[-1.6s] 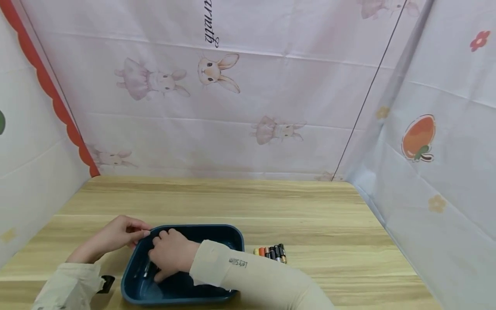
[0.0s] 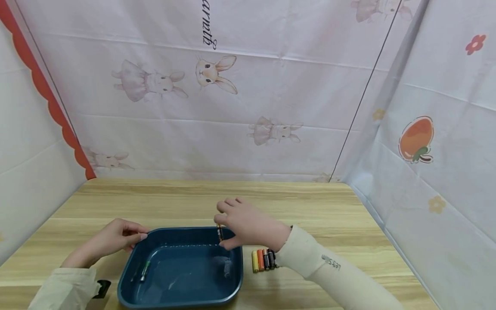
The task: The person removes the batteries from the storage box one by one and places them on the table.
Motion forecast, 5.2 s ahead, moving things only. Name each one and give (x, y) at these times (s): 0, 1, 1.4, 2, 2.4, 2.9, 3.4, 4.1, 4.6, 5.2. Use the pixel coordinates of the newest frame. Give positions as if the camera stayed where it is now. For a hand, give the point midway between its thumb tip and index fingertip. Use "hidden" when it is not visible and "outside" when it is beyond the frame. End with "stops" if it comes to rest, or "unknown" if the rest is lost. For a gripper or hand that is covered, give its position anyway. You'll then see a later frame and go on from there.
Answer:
black and gold battery: (220, 233) (285, 241) (285, 253) (284, 253) (284, 254) (289, 257) stops
right hand: (217, 235) (281, 244) (281, 255) (280, 256) (280, 257) (283, 255) (256, 241) (195, 243) (152, 259) (143, 267)

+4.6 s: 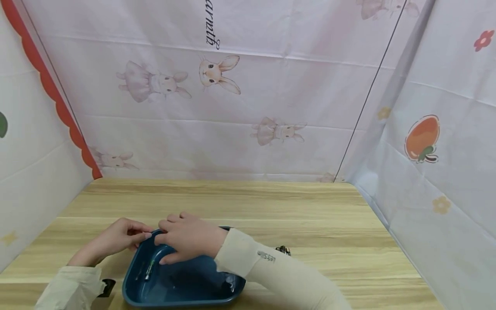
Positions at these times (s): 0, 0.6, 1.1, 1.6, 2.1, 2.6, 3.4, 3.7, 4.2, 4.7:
green and silver battery: (149, 270) (148, 272) hidden hidden hidden (168, 262) (206, 247) (229, 240) (261, 236) (291, 244)
right hand: (156, 255) (147, 262) (144, 266) (142, 269) (149, 272) (161, 263) (203, 249) (225, 242) (258, 237) (287, 245)

